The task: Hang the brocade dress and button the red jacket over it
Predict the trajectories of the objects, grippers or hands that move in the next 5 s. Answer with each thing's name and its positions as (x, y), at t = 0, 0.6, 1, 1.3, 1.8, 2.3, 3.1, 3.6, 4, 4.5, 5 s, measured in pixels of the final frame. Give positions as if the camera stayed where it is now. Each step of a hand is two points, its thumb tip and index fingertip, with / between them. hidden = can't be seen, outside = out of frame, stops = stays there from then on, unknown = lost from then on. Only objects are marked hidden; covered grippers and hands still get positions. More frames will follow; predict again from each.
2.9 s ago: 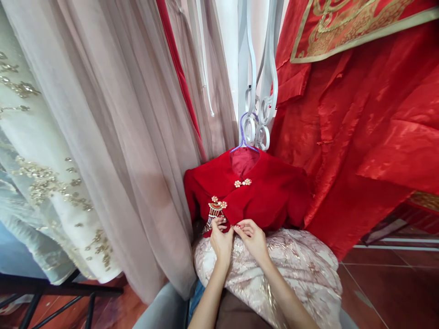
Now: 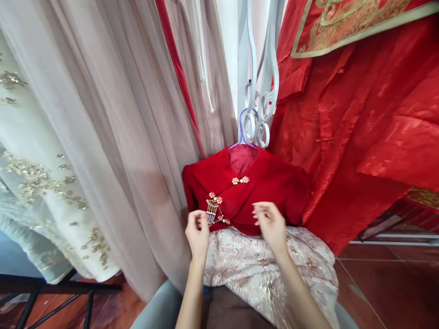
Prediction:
left hand: (204, 216)/(205, 217) (225, 223)/(224, 222) (228, 223)/(226, 223) (218, 207)/(218, 205) (218, 199)/(216, 198) (221, 196)/(217, 199) (230, 171)/(234, 169) (243, 184)/(243, 178) (245, 185)/(242, 183) (246, 182)/(241, 184) (226, 180)/(223, 178)
right hand: (256, 210)/(254, 208) (230, 221)/(228, 219) (229, 223)/(228, 221) (233, 230)/(232, 226) (233, 233)/(233, 229) (232, 234)/(231, 231) (238, 234)/(238, 232) (242, 241)/(242, 238) (241, 240)/(242, 237) (241, 239)/(241, 236) (241, 192)/(235, 187)

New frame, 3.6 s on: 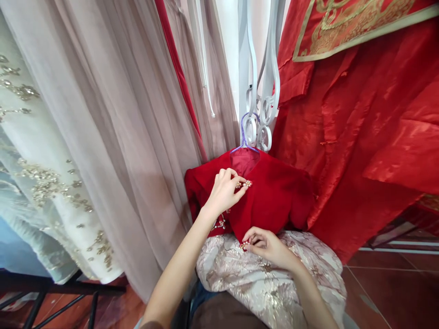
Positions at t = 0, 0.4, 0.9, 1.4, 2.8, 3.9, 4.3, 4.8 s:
red velvet jacket: (250, 194) (250, 194) (249, 195) (250, 196) (244, 185) (248, 193) stops
pale pink brocade dress: (266, 274) (266, 274) (266, 274) (266, 274) (262, 255) stops
left hand: (245, 188)/(245, 183) (247, 189)/(244, 188) (248, 186)/(243, 188) (228, 184)/(225, 182) (216, 193)/(213, 192) (190, 178)/(187, 182) (201, 198)/(200, 200) (230, 173)/(225, 175)
right hand: (244, 247)/(244, 244) (243, 246)/(244, 243) (243, 245)/(243, 242) (242, 196)/(237, 192) (294, 170)/(289, 172) (314, 176)/(312, 177) (326, 187)/(324, 186) (326, 184)/(326, 184)

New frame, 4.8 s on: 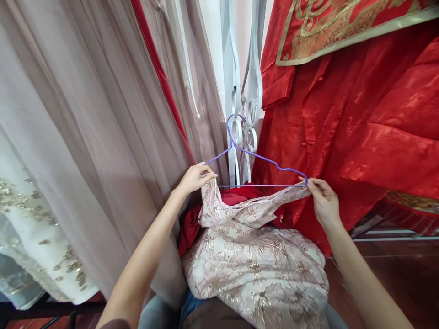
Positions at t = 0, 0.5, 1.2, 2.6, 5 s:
red velvet jacket: (235, 196) (235, 196) (235, 196) (235, 196) (242, 187)
left hand: (217, 174)/(213, 177) (214, 174)/(209, 176) (213, 174)/(207, 176) (181, 173)/(180, 172) (198, 165)/(196, 167)
right hand: (308, 183)/(309, 182) (314, 183)/(314, 182) (313, 181)/(314, 181) (272, 170)/(268, 169) (271, 157)/(271, 162)

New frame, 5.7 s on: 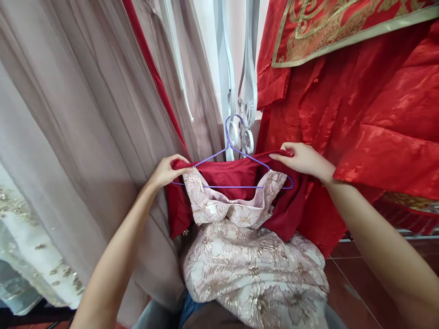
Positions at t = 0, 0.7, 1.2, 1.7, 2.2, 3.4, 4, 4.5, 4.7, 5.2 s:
red velvet jacket: (235, 180) (239, 192) (237, 189) (235, 200) (233, 200) (235, 192) (233, 195) stops
left hand: (192, 169)/(188, 165) (219, 183)/(218, 175) (202, 195)/(203, 185) (192, 172)/(190, 175) (177, 178)/(176, 175) (205, 206)/(204, 203) (221, 195)/(220, 191) (225, 195)/(224, 193) stops
right hand: (267, 158)/(283, 162) (235, 185)/(234, 184) (222, 231)/(221, 205) (271, 174)/(267, 166) (274, 186)/(269, 179) (236, 204)/(232, 196) (230, 195)/(224, 192) (231, 192)/(223, 190) stops

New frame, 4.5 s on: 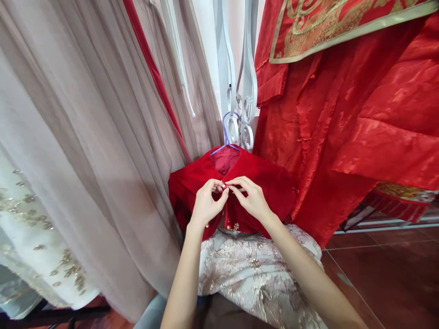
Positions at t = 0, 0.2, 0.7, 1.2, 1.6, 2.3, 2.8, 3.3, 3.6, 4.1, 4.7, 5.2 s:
left hand: (226, 191)/(225, 189) (225, 190)/(226, 191) (225, 191)/(228, 191) (226, 192)/(225, 192) (226, 191)/(226, 193) (225, 191)/(226, 191) (225, 187)/(226, 191) (211, 195)/(228, 200) (208, 210)/(218, 214) (205, 210)/(197, 211) (197, 207)/(199, 206) (203, 211)/(202, 207)
right hand: (232, 188)/(225, 185) (232, 187)/(225, 184) (233, 186)/(226, 183) (231, 188)/(226, 184) (232, 186)/(226, 183) (230, 187)/(225, 184) (233, 189)/(232, 183) (226, 221)/(228, 220) (220, 223)/(222, 213) (221, 223)/(222, 216) (207, 208)/(201, 207) (206, 208)/(200, 203)

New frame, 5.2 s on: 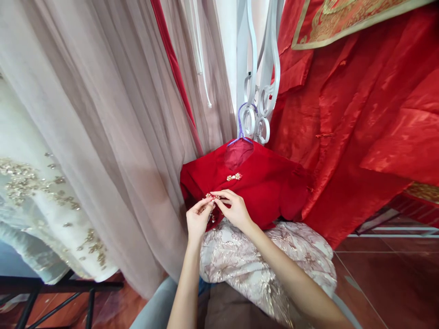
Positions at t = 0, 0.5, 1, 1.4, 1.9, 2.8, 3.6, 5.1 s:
left hand: (213, 203)/(212, 199) (223, 214)/(222, 214) (223, 222)/(216, 221) (217, 221)/(215, 220) (224, 224)/(223, 219) (225, 223)/(224, 218) (224, 219)/(217, 220) (218, 210)/(217, 208)
right hand: (216, 200)/(210, 195) (234, 209)/(229, 208) (238, 228)/(236, 225) (233, 226)/(222, 219) (229, 221)/(224, 216) (228, 219)/(222, 214) (233, 217)/(227, 214) (233, 230)/(235, 228)

